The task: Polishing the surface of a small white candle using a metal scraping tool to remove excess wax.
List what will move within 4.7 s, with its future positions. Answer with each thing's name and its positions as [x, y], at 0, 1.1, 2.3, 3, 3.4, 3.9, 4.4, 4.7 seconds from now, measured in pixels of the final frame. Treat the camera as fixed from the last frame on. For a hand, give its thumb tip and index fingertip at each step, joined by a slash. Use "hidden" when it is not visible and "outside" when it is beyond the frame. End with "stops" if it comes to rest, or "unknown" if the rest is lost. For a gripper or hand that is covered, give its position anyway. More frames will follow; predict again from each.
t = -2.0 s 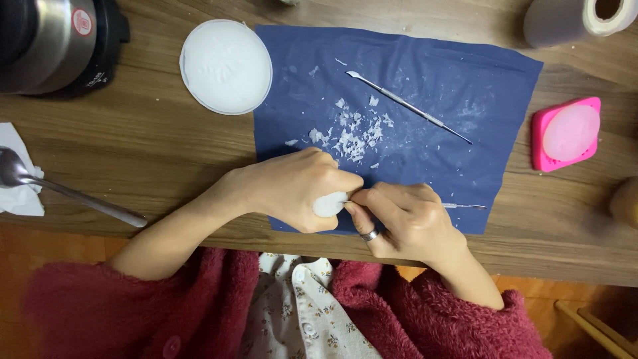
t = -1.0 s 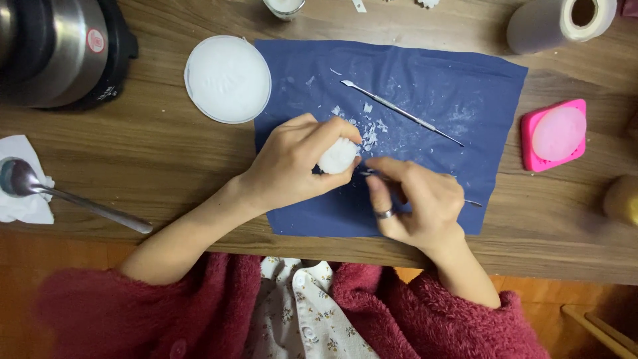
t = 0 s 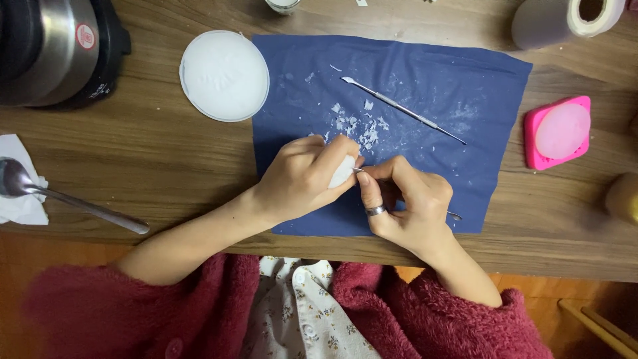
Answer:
small white candle: [341, 172] [340, 182] [330, 198] [334, 167] [330, 169] [336, 172] [341, 164] [337, 158]
metal scraping tool: [408, 192] [405, 196] [409, 198] [450, 180] [432, 188] [405, 176] [402, 185] [421, 165]
left hand: [356, 161]/[360, 156] [346, 175]/[364, 158] [332, 201]/[336, 195] [344, 189]/[360, 156] [346, 176]/[353, 160] [337, 186]/[371, 139] [352, 175]/[365, 152] [360, 167]/[364, 139]
right hand: [365, 173]/[365, 182] [360, 181]/[363, 188] [350, 203]/[357, 207] [384, 156]/[397, 164] [376, 173]/[371, 171] [368, 180]/[351, 173] [374, 162]/[377, 162] [393, 173]/[387, 146]

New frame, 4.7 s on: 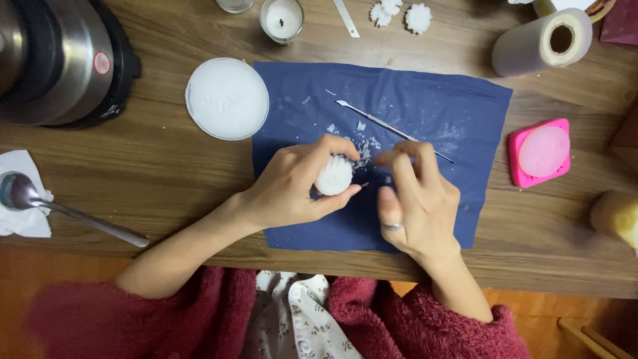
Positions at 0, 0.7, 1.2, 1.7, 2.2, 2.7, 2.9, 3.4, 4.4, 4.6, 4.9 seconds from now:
small white candle: [333, 175] [332, 178] [334, 180] [336, 184] [344, 182] [347, 184] [347, 184] [349, 183] [330, 169] [332, 169] [335, 171]
metal scraping tool: [411, 182] [407, 207] [419, 208] [416, 205] [419, 204] [411, 204] [410, 204] [411, 205] [425, 198] stops
left hand: [354, 183]/[358, 157] [354, 181]/[357, 163] [352, 177]/[353, 165] [359, 181]/[356, 169] [348, 191]/[363, 166] [349, 192]/[364, 167] [351, 192]/[365, 166] [351, 190]/[363, 168] [343, 175]/[352, 162] [345, 184]/[355, 158] [342, 177]/[355, 160]
right hand: [385, 189]/[379, 164] [371, 191]/[366, 185] [373, 183]/[365, 185] [372, 181]/[367, 185] [374, 183]/[368, 184] [373, 185]/[365, 185] [370, 185]/[363, 186] [369, 186]/[364, 186] [359, 186]/[368, 192] [373, 175]/[371, 178] [363, 186]/[365, 188]

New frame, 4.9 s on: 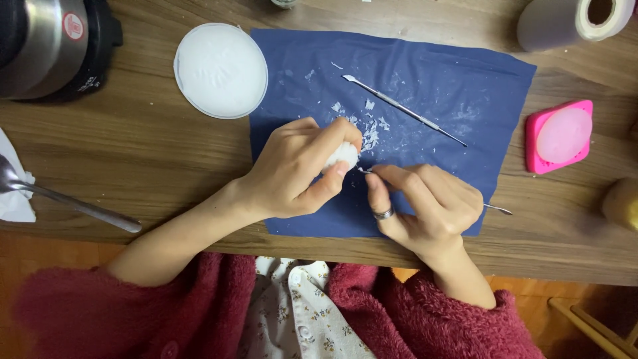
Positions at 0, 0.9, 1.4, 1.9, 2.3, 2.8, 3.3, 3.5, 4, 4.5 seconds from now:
small white candle: [341, 157] [342, 158] [341, 167] [340, 170] [341, 174] [337, 180] [335, 184] [333, 186] [327, 193] [326, 201]
metal scraping tool: [435, 190] [416, 185] [424, 191] [420, 194] [417, 196] [415, 198] [413, 201] [413, 201] [405, 203] [403, 205]
left hand: [349, 163]/[364, 145] [348, 174]/[363, 146] [357, 161]/[361, 150] [356, 160]/[355, 153] [351, 165]/[355, 158] [345, 175]/[365, 154] [340, 180]/[359, 168] [337, 185]/[351, 178] [325, 195]/[325, 197] [328, 208]/[327, 206]
right hand: [372, 173]/[373, 175] [380, 163]/[371, 167] [374, 168]/[370, 170] [372, 168]/[367, 174] [367, 173]/[364, 180] [363, 180]/[361, 184] [359, 185]/[358, 188] [357, 187]/[357, 192] [348, 195]/[350, 200] [345, 211]/[350, 214]

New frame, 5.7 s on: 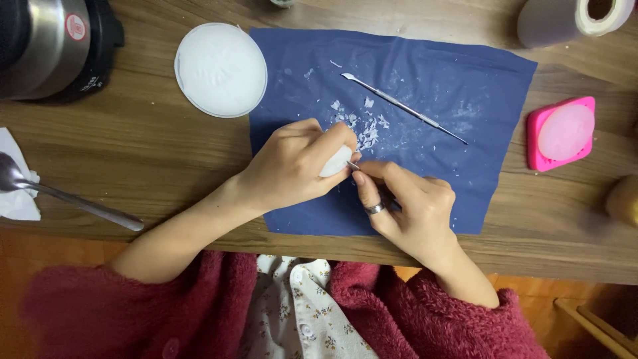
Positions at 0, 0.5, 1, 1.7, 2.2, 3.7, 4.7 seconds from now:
small white candle: [336, 161] [334, 171] [325, 186] [319, 203] [328, 144] [337, 173] [335, 185]
metal scraping tool: [397, 197] [393, 198] [386, 204] [379, 213] [427, 178] [416, 193] [418, 196]
left hand: [352, 153]/[355, 149] [343, 162]/[358, 148] [328, 183]/[337, 178] [317, 204]/[311, 205] [339, 155]/[347, 129] [349, 160]/[356, 150] [348, 186]/[367, 169]
right hand: [362, 175]/[357, 177] [356, 178]/[351, 182] [345, 195]/[343, 201] [334, 208]/[341, 216] [371, 160]/[373, 171] [362, 170]/[358, 176] [362, 192]/[360, 195]

